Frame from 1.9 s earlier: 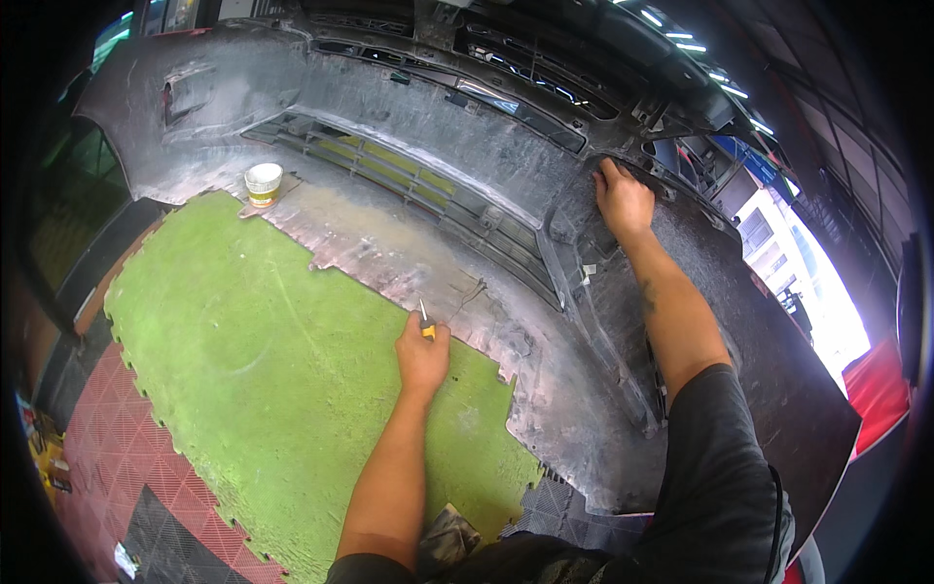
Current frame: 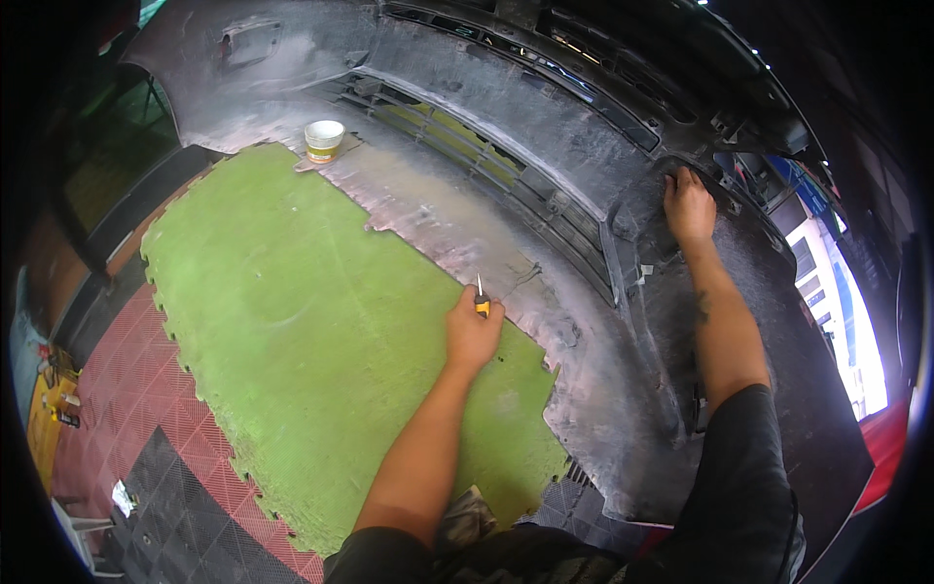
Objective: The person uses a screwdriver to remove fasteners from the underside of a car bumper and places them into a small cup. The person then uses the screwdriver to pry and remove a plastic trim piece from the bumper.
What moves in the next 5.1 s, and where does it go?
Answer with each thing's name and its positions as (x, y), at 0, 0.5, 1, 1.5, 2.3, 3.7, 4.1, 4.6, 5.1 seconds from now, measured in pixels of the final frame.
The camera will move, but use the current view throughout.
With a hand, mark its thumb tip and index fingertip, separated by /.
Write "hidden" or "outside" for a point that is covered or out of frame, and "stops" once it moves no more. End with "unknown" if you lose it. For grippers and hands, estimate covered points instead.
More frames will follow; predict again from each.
yellow and black screwdriver: (482, 302) (481, 303) (482, 301) (477, 301) (476, 301) (548, 243) (591, 275) (614, 273) (635, 190)
left hand: (498, 301)/(485, 305) (496, 301)/(484, 305) (497, 301)/(483, 305) (495, 300)/(483, 302) (491, 301)/(481, 302) (546, 220)/(555, 238) (603, 277)/(592, 251) (617, 263)/(607, 263) (632, 175)/(628, 183)
right hand: (668, 175)/(678, 177) (672, 179)/(675, 176) (675, 180)/(674, 175) (668, 176)/(678, 176) (659, 178)/(681, 181) (706, 173)/(703, 164) (724, 175)/(725, 166) (726, 181)/(735, 171) (713, 179)/(711, 175)

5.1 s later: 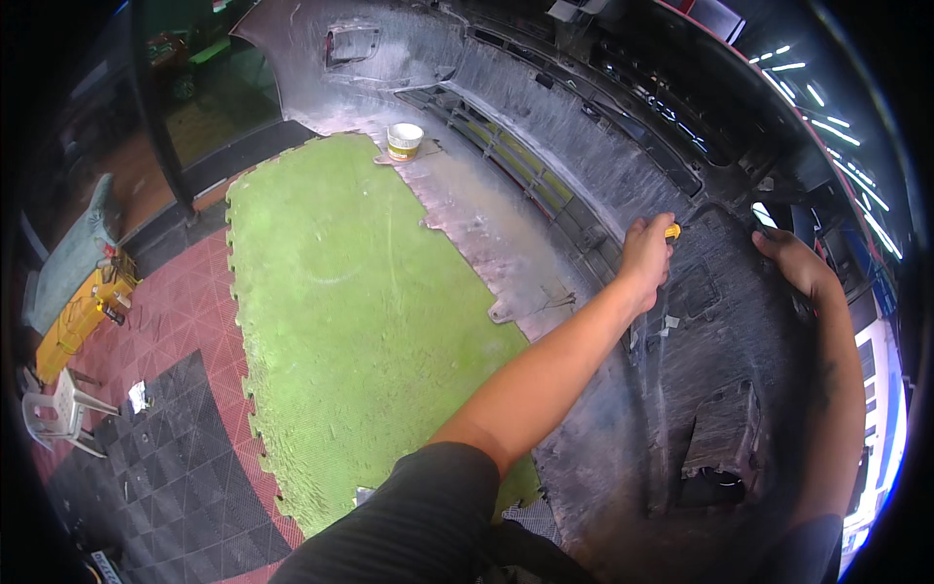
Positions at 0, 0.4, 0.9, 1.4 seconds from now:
yellow and black screwdriver: (670, 232) (669, 208) (689, 226) (688, 224)
left hand: (667, 216)/(664, 225) (665, 194)/(671, 215) (686, 211)/(684, 221) (684, 211)/(679, 219)

